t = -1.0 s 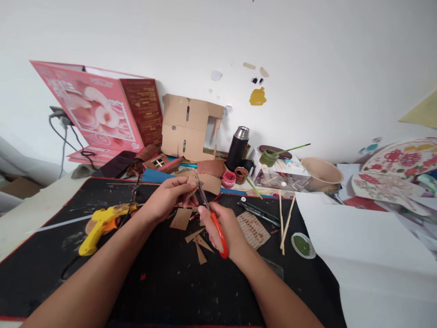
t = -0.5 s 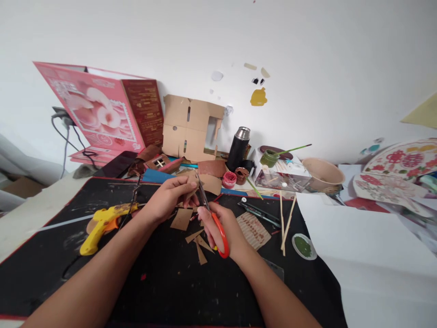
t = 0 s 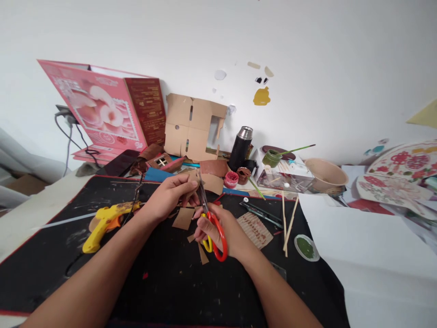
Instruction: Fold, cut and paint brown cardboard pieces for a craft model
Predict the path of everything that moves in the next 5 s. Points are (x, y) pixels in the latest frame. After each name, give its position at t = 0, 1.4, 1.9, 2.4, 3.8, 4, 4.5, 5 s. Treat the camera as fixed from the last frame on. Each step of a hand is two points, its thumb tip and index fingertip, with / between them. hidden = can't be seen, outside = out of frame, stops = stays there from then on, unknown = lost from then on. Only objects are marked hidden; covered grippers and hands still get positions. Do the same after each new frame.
right hand: (195, 220)/(196, 220) (199, 209)/(196, 218) (199, 209)/(197, 220) (201, 209)/(198, 219) (201, 208)/(202, 224) (199, 209)/(203, 225) (198, 211)/(196, 220) (199, 209)/(196, 218)

